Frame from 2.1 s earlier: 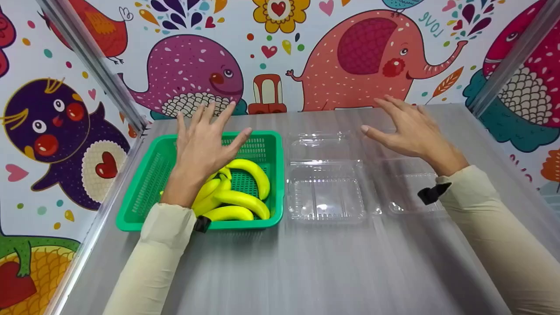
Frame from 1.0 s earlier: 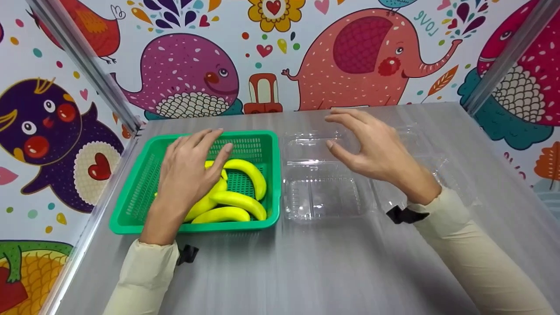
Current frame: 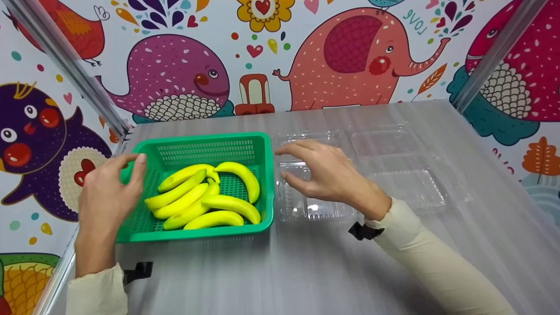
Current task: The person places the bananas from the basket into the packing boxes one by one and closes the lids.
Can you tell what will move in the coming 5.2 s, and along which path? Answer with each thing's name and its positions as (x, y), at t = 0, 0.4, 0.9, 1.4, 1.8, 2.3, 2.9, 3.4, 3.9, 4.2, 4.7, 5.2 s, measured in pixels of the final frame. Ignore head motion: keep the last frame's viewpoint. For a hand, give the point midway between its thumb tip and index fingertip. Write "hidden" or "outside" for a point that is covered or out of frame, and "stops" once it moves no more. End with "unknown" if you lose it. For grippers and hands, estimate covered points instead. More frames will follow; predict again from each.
yellow banana: (235, 204) (235, 204) (235, 204) (235, 204) (235, 204) (229, 204) (226, 202) (223, 197) (228, 166) (256, 149) (300, 164) (315, 172)
left hand: (142, 160) (130, 180) (121, 184) stops
right hand: (279, 170) (262, 177) (244, 191) (232, 197) (227, 200) (235, 210) (241, 208) (229, 202) (228, 173) (256, 157) (298, 169) (317, 178)

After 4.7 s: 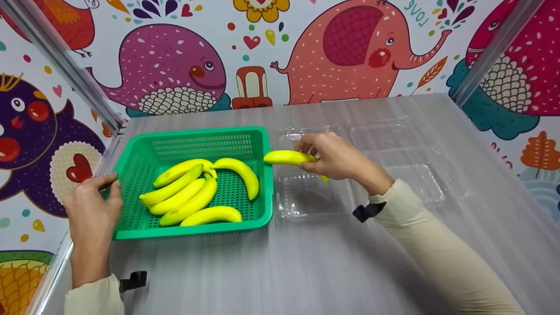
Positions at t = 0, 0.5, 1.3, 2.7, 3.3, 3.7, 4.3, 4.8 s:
yellow banana: (299, 158) (315, 167) (317, 178) stops
yellow banana: (244, 170) (244, 170) (244, 170) (244, 170) (230, 167) (223, 165) (221, 163) (215, 171)
left hand: (114, 180) (113, 181) (113, 181) (114, 181) (111, 193) (104, 209) (102, 217) (104, 216)
right hand: (297, 164) (316, 173) (318, 182) (246, 171) (238, 183) (236, 188) (235, 182) (228, 177)

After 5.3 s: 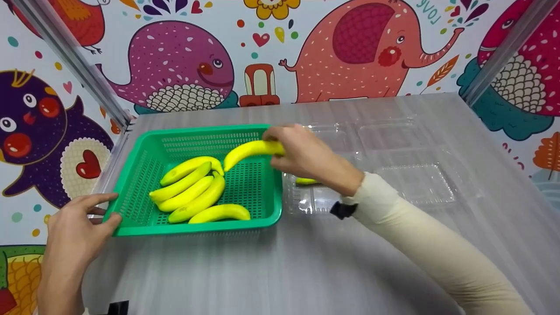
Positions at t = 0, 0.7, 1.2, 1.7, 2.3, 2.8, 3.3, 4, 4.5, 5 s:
yellow banana: (258, 147) (323, 171) (322, 186) (322, 188) (329, 189) stops
yellow banana: (220, 212) (220, 212) (220, 212) (220, 212) (220, 212) (220, 212) (220, 212) (220, 212) (222, 210) (224, 198)
left hand: (116, 209) (118, 201) (119, 194) (121, 189) (120, 189) (123, 179) stops
right hand: (267, 155) (328, 177) (330, 191) (329, 194) (290, 182) (240, 187) (227, 210) (233, 216) (237, 217) (239, 204)

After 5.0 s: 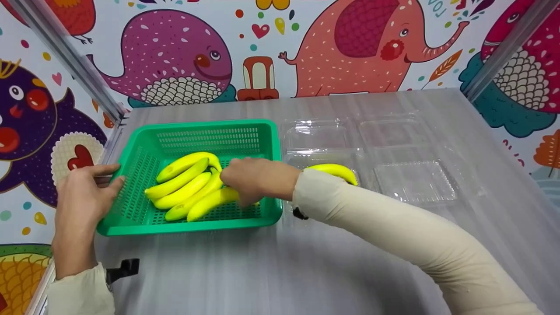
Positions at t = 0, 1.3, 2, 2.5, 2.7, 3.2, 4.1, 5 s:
yellow banana: (222, 196) (291, 173) (327, 163) (331, 163) (331, 164) (331, 161) (324, 161) (324, 161)
right hand: (238, 201) (298, 182) (336, 170) (339, 170) (339, 170) (342, 170) (294, 165) (220, 189)

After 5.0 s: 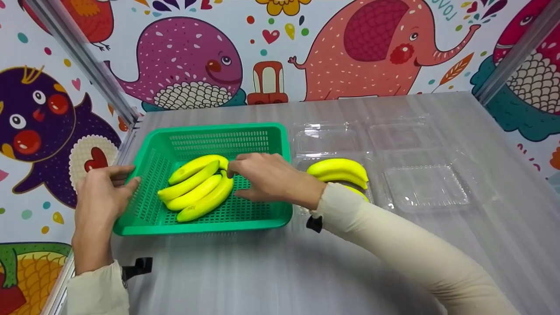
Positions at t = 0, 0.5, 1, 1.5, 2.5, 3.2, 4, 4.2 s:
yellow banana with green tip: (211, 201) (211, 201) (211, 201) (207, 204) (204, 204) (198, 199) (247, 169) (259, 168)
right hand: (231, 191) (219, 185) (208, 185) (207, 192) (214, 202) (205, 200) (254, 176) (266, 175)

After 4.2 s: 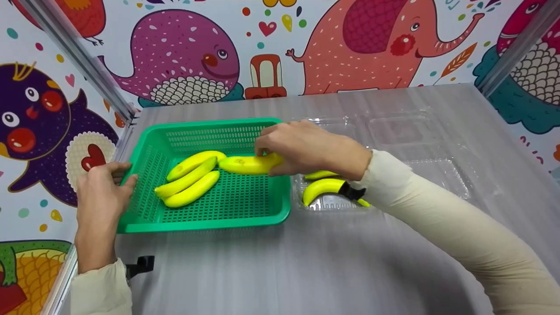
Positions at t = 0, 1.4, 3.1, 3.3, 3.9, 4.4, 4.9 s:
yellow banana with green tip: (256, 164) (332, 174) (334, 186) (334, 186) (327, 205) stops
right hand: (263, 172) (336, 182) (336, 194) (336, 194) (322, 188) (300, 187) (269, 194)

